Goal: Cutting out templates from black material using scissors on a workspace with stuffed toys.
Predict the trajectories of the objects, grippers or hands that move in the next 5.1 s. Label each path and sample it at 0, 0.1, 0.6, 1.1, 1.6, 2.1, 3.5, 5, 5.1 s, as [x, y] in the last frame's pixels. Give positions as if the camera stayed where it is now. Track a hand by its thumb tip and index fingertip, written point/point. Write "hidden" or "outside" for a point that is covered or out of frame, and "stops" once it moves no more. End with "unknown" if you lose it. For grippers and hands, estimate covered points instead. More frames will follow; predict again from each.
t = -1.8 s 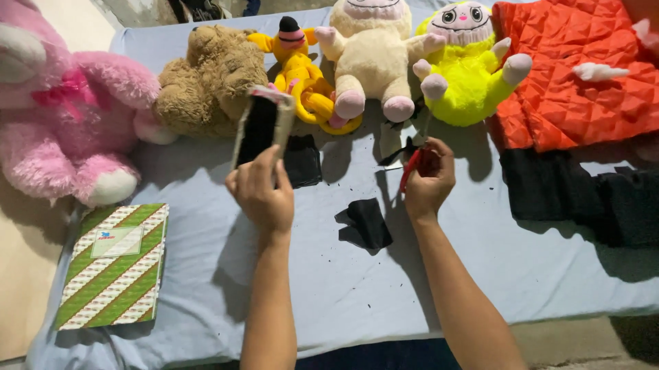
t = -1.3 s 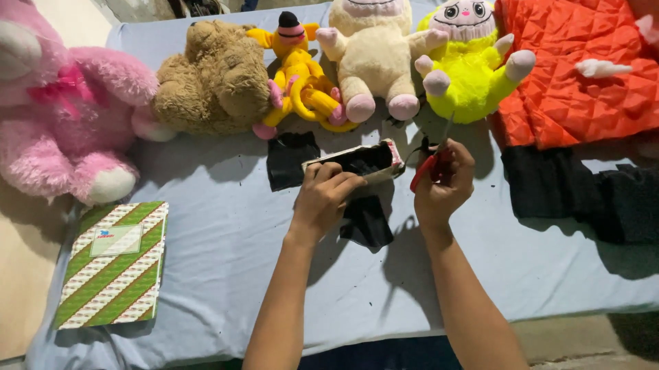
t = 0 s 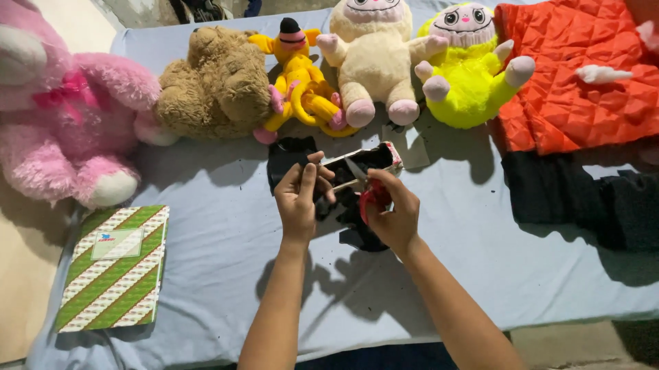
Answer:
red-handled scissors: [369, 189] [366, 187] [390, 187] [387, 197] [393, 197] [381, 203] [386, 199] [407, 154] [410, 154]
small black fabric scrap: [321, 190] [322, 184] [338, 171] [337, 175] [345, 170] [337, 168] [337, 172] [373, 162] [375, 163]
left hand: [308, 165]/[321, 154] [319, 166]/[326, 154] [340, 178]/[344, 169] [337, 175]/[340, 168] [341, 177]/[344, 164] [339, 181]/[343, 151] [343, 192]/[349, 154] [362, 181]/[374, 169] [360, 182]/[374, 170]
right hand: [373, 193]/[368, 172] [359, 192]/[362, 166] [383, 193]/[373, 178] [384, 202]/[369, 198] [386, 202]/[373, 197] [376, 208]/[364, 208] [380, 209]/[371, 201] [383, 163]/[395, 144] [386, 164]/[397, 146]

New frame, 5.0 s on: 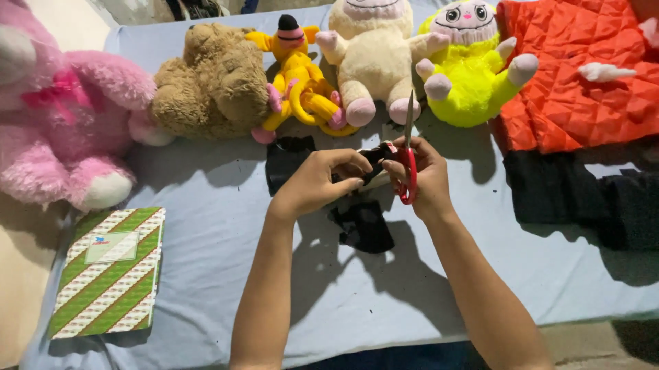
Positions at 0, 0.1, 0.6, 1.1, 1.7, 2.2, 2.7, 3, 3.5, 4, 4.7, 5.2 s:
red-handled scissors: [408, 154] [410, 154] [411, 154] [414, 176] [394, 188] [403, 184] [395, 181] [401, 178] [390, 187] [399, 188] [385, 190] [396, 189]
small black fabric scrap: [373, 162] [375, 164] [352, 159] [347, 153] [350, 160] [354, 159] [346, 160] [347, 155] [352, 158] stops
left hand: [362, 182]/[374, 170] [361, 184]/[374, 171] [356, 158]/[361, 151] [352, 145]/[348, 142] [355, 158]/[349, 158] [349, 154]/[344, 155] [350, 159]/[347, 154] [350, 153]/[348, 149] [358, 155]/[353, 157] [352, 153]/[348, 150] [359, 159]/[351, 166] [354, 150]/[349, 160]
right hand: [383, 163]/[395, 144] [386, 164]/[397, 145] [392, 162]/[398, 146] [410, 188]/[404, 164] [397, 201]/[386, 175] [399, 198]/[393, 171] [399, 191]/[385, 173] [408, 189]/[396, 171] [392, 199]/[379, 172] [402, 201]/[393, 178] [385, 200]/[373, 178] [402, 201]/[392, 184]

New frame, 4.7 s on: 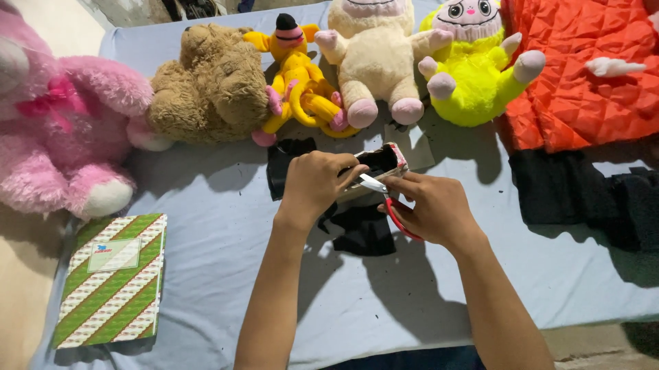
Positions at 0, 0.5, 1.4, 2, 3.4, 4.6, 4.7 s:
red-handled scissors: [389, 195] [401, 193] [399, 188] [427, 163] [419, 183] [431, 178] [426, 182]
small black fabric scrap: [357, 168] [355, 164] [357, 164] [381, 170] [364, 160] [371, 158] [374, 157]
left hand: [362, 164]/[354, 171] [357, 155]/[352, 165] [359, 156]/[354, 165] [389, 171]/[388, 169] [370, 157]/[368, 157] [364, 154]/[371, 146] [369, 156]/[376, 148]
right hand: [390, 205]/[378, 183] [407, 206]/[396, 188] [404, 199]/[396, 181] [392, 169]/[409, 156] [419, 203]/[416, 172] [430, 198]/[427, 165] [423, 200]/[422, 169]

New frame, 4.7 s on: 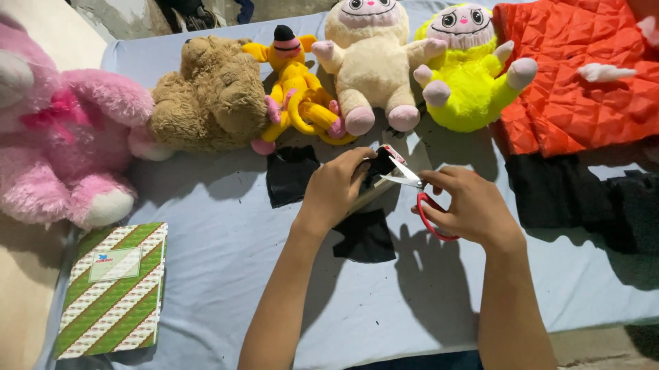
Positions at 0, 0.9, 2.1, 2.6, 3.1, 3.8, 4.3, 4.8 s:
red-handled scissors: [423, 188] [419, 177] [424, 170] [414, 163] [440, 150] [420, 181] [423, 183] [417, 178]
left hand: [366, 163]/[374, 155] [362, 168]/[375, 145] [367, 175]/[372, 134] [375, 183]/[374, 128] [350, 172]/[357, 170] [356, 163]/[361, 157] [354, 169]/[362, 160] [356, 175]/[363, 166]
right hand: [420, 205]/[419, 175] [416, 211]/[412, 161] [427, 185]/[423, 153] [380, 177]/[397, 153] [407, 162]/[423, 140] [415, 198]/[411, 163] [427, 197]/[418, 174] [420, 191]/[408, 169]

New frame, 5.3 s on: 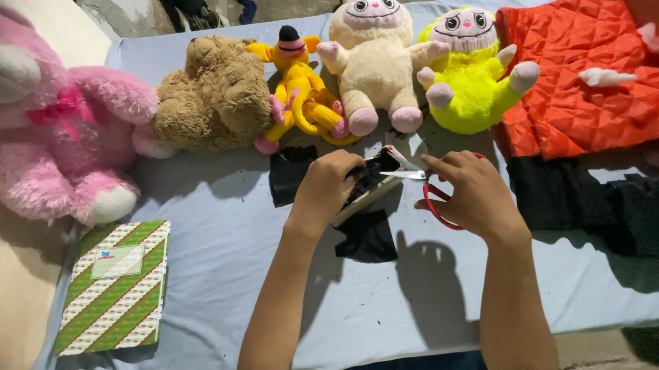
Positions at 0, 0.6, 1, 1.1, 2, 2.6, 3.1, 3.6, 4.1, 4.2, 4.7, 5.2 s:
red-handled scissors: [428, 177] [426, 178] [420, 181] [414, 184] [411, 192] [418, 193] [419, 196] [409, 200] [407, 197] [405, 198] [421, 194] [417, 207]
small black fabric scrap: [369, 169] [373, 166] [375, 167] [373, 170] [360, 149] [367, 161] [367, 160] [362, 157] [369, 160] [367, 161] [367, 167] [368, 174]
left hand: [353, 175]/[363, 166] [357, 173]/[367, 166] [359, 173]/[371, 167] [360, 174]/[371, 168] [357, 153]/[356, 145] [373, 168]/[360, 155] [363, 161]/[364, 152] [367, 163]/[366, 146] [375, 167]/[370, 144] [374, 168]/[369, 145] [365, 172]/[364, 152] [373, 185]/[375, 158]
right hand: [428, 202]/[422, 162] [431, 191]/[424, 174] [424, 202]/[416, 167] [421, 199]/[412, 171] [398, 198]/[408, 214] [401, 187]/[421, 220] [405, 184]/[418, 225] [395, 180]/[410, 227] [390, 176]/[400, 221] [388, 180]/[398, 220] [407, 182]/[410, 212] [402, 201]/[424, 233]

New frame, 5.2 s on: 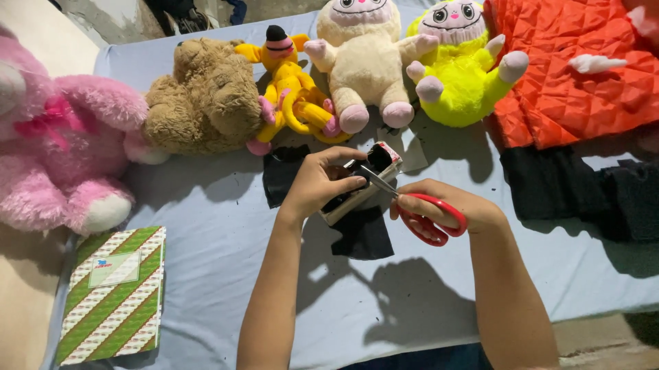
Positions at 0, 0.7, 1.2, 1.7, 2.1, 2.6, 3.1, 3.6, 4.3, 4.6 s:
red-handled scissors: [409, 201] [432, 187] [405, 165] [405, 163] [407, 192] [401, 193] [425, 185] [435, 158] [430, 157] [425, 162]
small open cardboard box: [357, 182] [357, 182] [357, 182] [357, 182] [357, 182] [357, 182] [357, 182] [360, 182] [274, 171] [245, 177]
small black fabric scrap: [359, 171] [358, 173] [369, 169] [372, 164] [350, 159] [352, 166] [357, 164] hidden hidden hidden
left hand: [365, 181]/[366, 154] [366, 189]/[367, 151] [373, 183]/[380, 148] [363, 179]/[373, 164] [353, 163]/[357, 145] [365, 176]/[367, 148] [366, 172]/[366, 146] [360, 169]/[367, 154] [278, 201]/[264, 180] [254, 204]/[245, 200]
right hand: [393, 196]/[416, 228] [413, 187]/[435, 210] [375, 177]/[383, 160] [381, 180]/[386, 163] [396, 215]/[391, 198] [386, 205]/[386, 203] [413, 196]/[420, 202] [416, 162]/[420, 163] [411, 157]/[419, 156] [406, 160]/[414, 154]

